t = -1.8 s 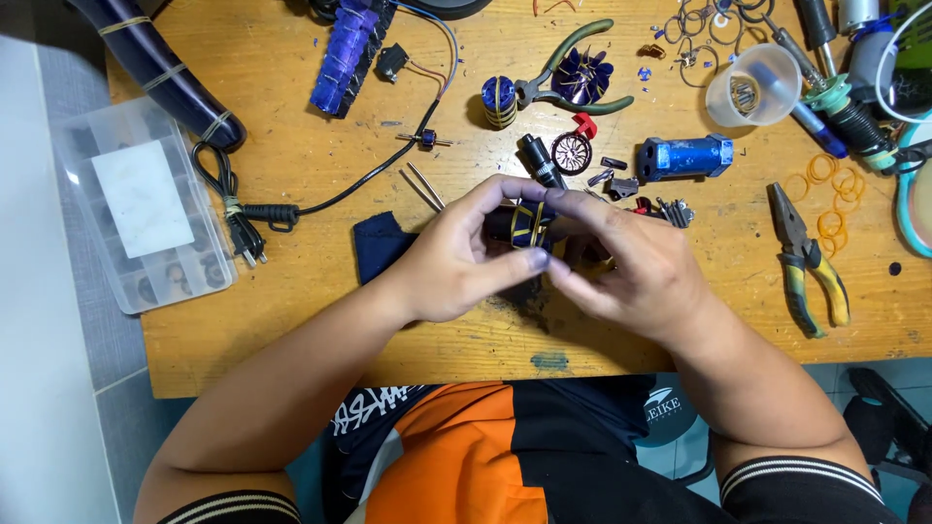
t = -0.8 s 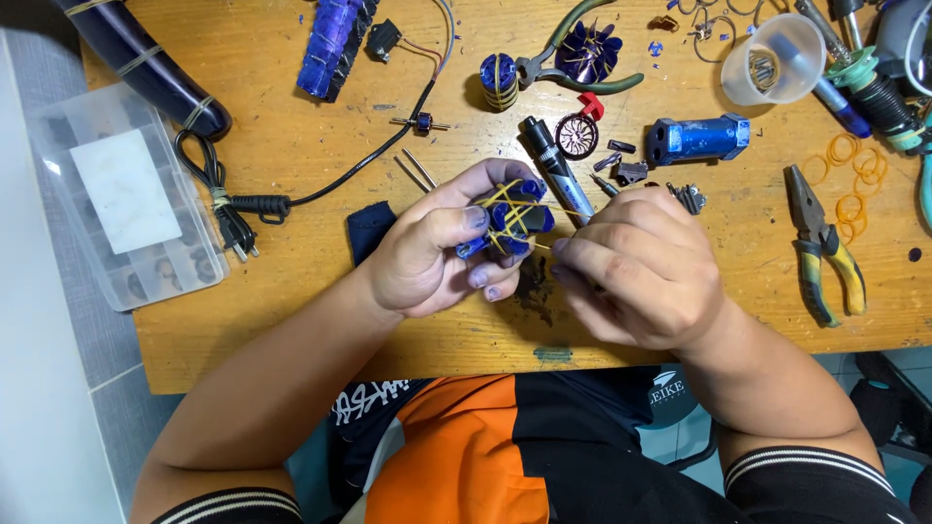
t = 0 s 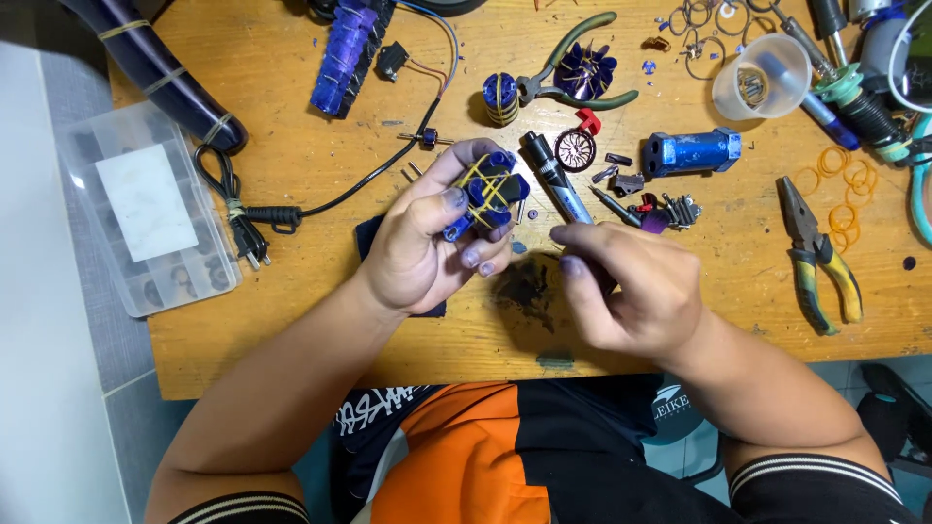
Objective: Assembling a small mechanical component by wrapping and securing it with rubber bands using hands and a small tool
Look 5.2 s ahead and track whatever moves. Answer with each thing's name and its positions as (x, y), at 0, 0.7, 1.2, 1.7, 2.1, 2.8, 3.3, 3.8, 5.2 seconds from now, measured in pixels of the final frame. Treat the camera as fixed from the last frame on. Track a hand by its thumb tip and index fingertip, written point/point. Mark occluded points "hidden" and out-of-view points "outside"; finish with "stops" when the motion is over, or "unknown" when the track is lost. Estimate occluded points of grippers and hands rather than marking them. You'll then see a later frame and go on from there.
blue mechanical component wrapped in rubber bands: (488, 195) (501, 212) (477, 197) (479, 227) (474, 222) (502, 237) (526, 254) (528, 256) (518, 211)
yellow rubber band: (531, 265) (519, 290) (571, 274) (558, 244) (571, 251) (598, 256) (607, 261) (598, 256) (541, 285)
left hand: (467, 204)/(509, 159) (477, 209)/(527, 178) (446, 197)/(502, 159) (446, 244)/(504, 186) (445, 236)/(490, 185) (475, 253)/(525, 210) (511, 263)/(555, 245) (514, 254)/(552, 259) (528, 236)/(523, 178)
right hand: (566, 266)/(551, 238) (534, 345)/(524, 317) (579, 311)/(606, 319) (629, 223)/(641, 247) (761, 227)/(579, 163) (755, 230)/(581, 158) (731, 249)/(572, 196) (704, 266)/(558, 205) (555, 408)/(548, 326)

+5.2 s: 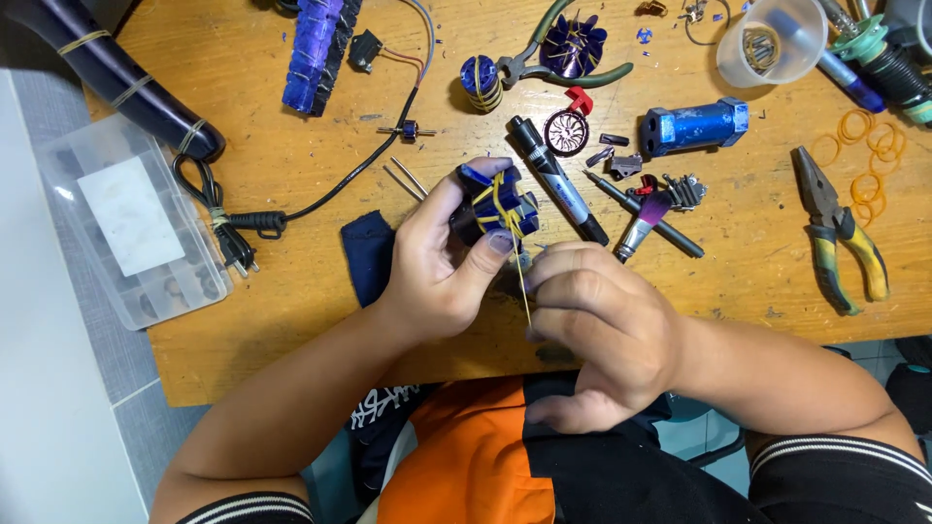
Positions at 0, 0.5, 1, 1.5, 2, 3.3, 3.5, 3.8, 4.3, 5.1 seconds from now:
blue mechanical component wrapped in rubber bands: (497, 205) (467, 197) (456, 213) (519, 299) (525, 252) (521, 218) (522, 224) (511, 254) (515, 239) (505, 220)
yellow rubber band: (523, 284) (504, 281) (517, 264) (557, 258) (568, 213) (564, 202) (562, 205) (542, 230) (545, 230) (544, 259)
left hand: (507, 232)/(502, 168) (475, 226)/(460, 151) (469, 250)/(440, 174) (519, 337)/(524, 323) (525, 289)/(542, 270) (503, 256)/(525, 182) (512, 264)/(528, 179) (513, 283)/(544, 208) (522, 275)/(539, 203) (525, 259)/(508, 182)
right hand: (540, 417)/(533, 326) (531, 357)/(517, 310) (553, 279)/(561, 304) (626, 254)/(566, 275) (569, 244)/(554, 214) (556, 216)/(560, 192) (554, 220)/(554, 196) (548, 240)/(534, 223) (562, 260)/(547, 239) (567, 288)/(564, 277)

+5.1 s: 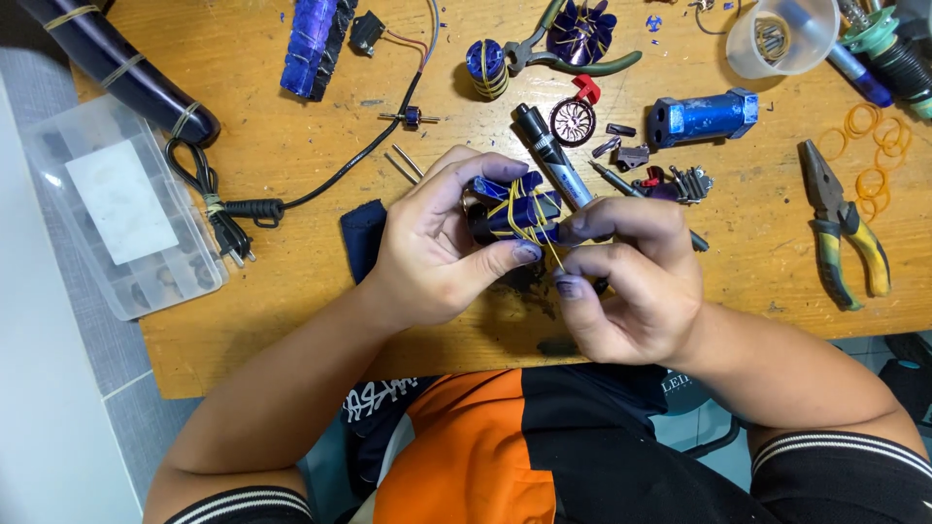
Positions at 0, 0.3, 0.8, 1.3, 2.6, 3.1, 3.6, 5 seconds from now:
blue mechanical component wrapped in rubber bands: (513, 208) (507, 203) (489, 183) (488, 180) (513, 211) (518, 201) (521, 229) (483, 205)
yellow rubber band: (552, 249) (545, 252) (527, 235) (527, 232) (543, 231) hidden hidden hidden
left hand: (532, 249)/(516, 169) (528, 238)/(503, 162) (509, 220)/(478, 143) (512, 211)/(476, 136) (536, 245)/(499, 174) (518, 239)/(500, 135) (496, 234)/(535, 176) (525, 220)/(515, 167)
right hand: (576, 279)/(572, 268) (563, 283)/(555, 267) (542, 271)/(538, 249) (541, 268)/(539, 237) (548, 245)/(558, 232) (779, 215)/(776, 194) (837, 132)/(847, 113) (578, 179)/(620, 136)

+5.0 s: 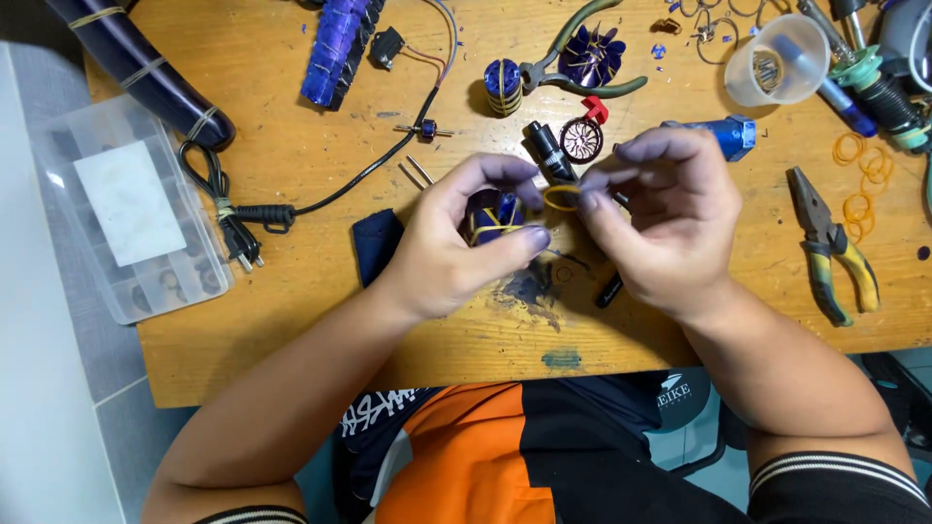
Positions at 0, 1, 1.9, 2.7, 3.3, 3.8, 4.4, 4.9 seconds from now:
blue mechanical component wrapped in rubber bands: (497, 218) (506, 198) (546, 206) (535, 201) (551, 217) (550, 220) (552, 246) (543, 236)
yellow rubber band: (562, 198) (583, 221) (569, 221) (631, 255) (607, 209) (572, 224) (565, 246) (560, 244)
left hand: (537, 234)/(528, 182) (518, 218)/(530, 190) (534, 235)/(557, 174) (528, 233)/(536, 166) (541, 242)/(561, 179) (556, 239)/(568, 209) (536, 251)/(539, 221) (517, 235)/(517, 204)
right hand: (587, 196)/(629, 156) (578, 237)/(598, 151) (561, 241)/(588, 160) (564, 255)/(596, 199) (631, 198)/(683, 128) (595, 217)/(633, 147) (600, 234)/(618, 184) (588, 238)/(599, 197)

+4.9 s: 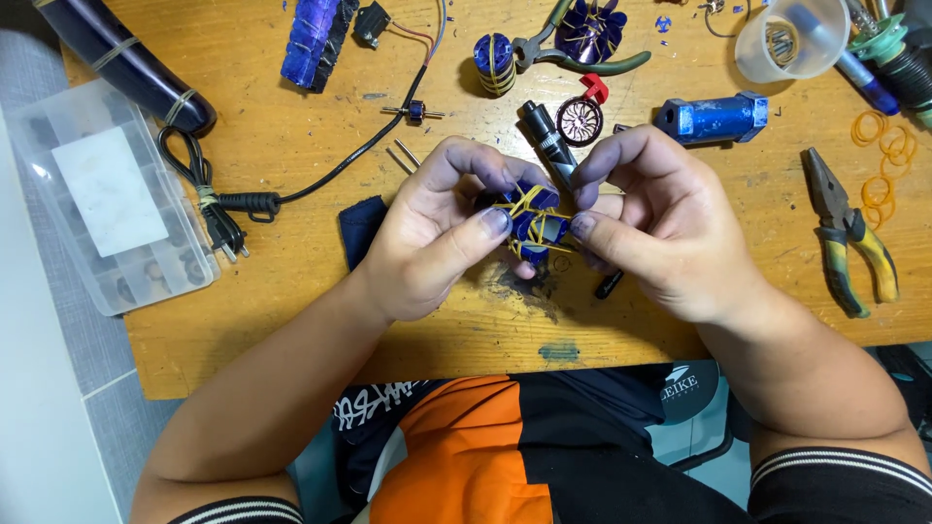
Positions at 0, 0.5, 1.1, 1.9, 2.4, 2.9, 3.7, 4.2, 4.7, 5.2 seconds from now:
blue mechanical component wrapped in rubber bands: (530, 221) (514, 206) (477, 173) (484, 175) (472, 158) (447, 141) (516, 194) (518, 201) (519, 214) (525, 246)
yellow rubber band: (550, 231) (552, 240) (523, 264) (506, 279) (509, 269) (507, 282) (515, 267) (521, 274) (530, 273) (575, 245)
left hand: (503, 220)/(502, 187) (489, 218)/(476, 153) (452, 156)/(471, 117) (465, 160)/(475, 118) (473, 196)/(478, 119) (444, 164)/(450, 94) (511, 214)/(541, 147) (538, 252)/(549, 151) (529, 258)/(530, 178) (542, 297)/(558, 220)
right hand: (580, 224)/(592, 181) (573, 227)/(575, 215) (507, 321)/(549, 305) (500, 362)/(515, 310) (501, 351)/(522, 306) (503, 364)/(520, 314) (511, 366)/(494, 295) (531, 393)/(504, 292) (553, 408)/(518, 299) (628, 243)/(612, 265)

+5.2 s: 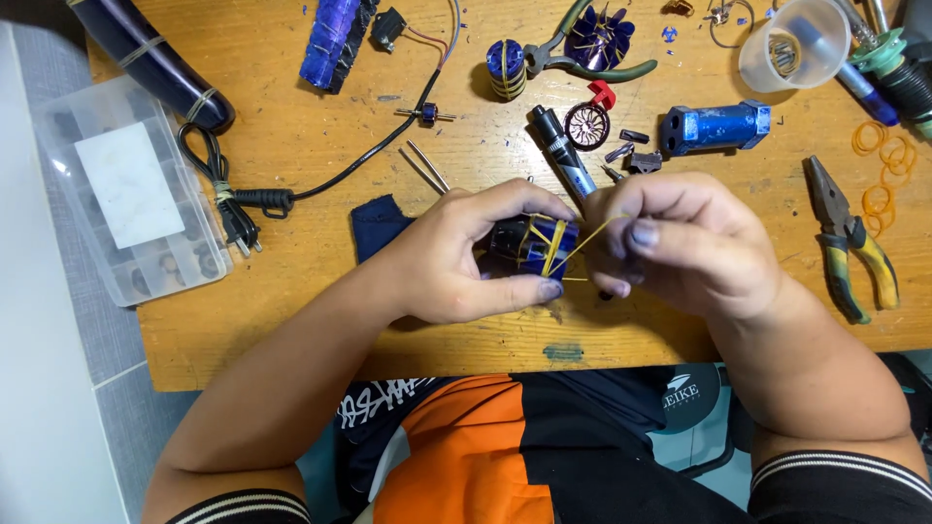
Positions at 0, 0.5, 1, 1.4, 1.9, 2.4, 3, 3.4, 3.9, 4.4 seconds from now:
blue mechanical component wrapped in rubber bands: (536, 245) (546, 278) (532, 270) (527, 251) (531, 233) (511, 216) (497, 189) (523, 197) (522, 195) (532, 178)
yellow rubber band: (585, 243) (595, 255) (582, 249) (573, 241) (565, 279) (545, 240) (522, 257) (527, 246) (525, 238) (558, 227)
left hand: (552, 295)/(568, 220) (548, 327)/(584, 266) (520, 309)/(570, 259) (504, 259)/(541, 235) (505, 236)/(549, 228) (476, 202)/(540, 209) (454, 160)/(524, 201) (500, 164)/(543, 209) (505, 165)/(509, 121) (517, 248)/(542, 114)
right hand: (637, 241)/(621, 263) (626, 222)/(630, 239) (602, 234)/(619, 249) (585, 244)/(599, 259) (570, 242)/(566, 246) (561, 244)/(554, 248) (529, 305)/(526, 267) (522, 335)/(524, 263) (527, 323)/(525, 247) (577, 298)/(555, 233)

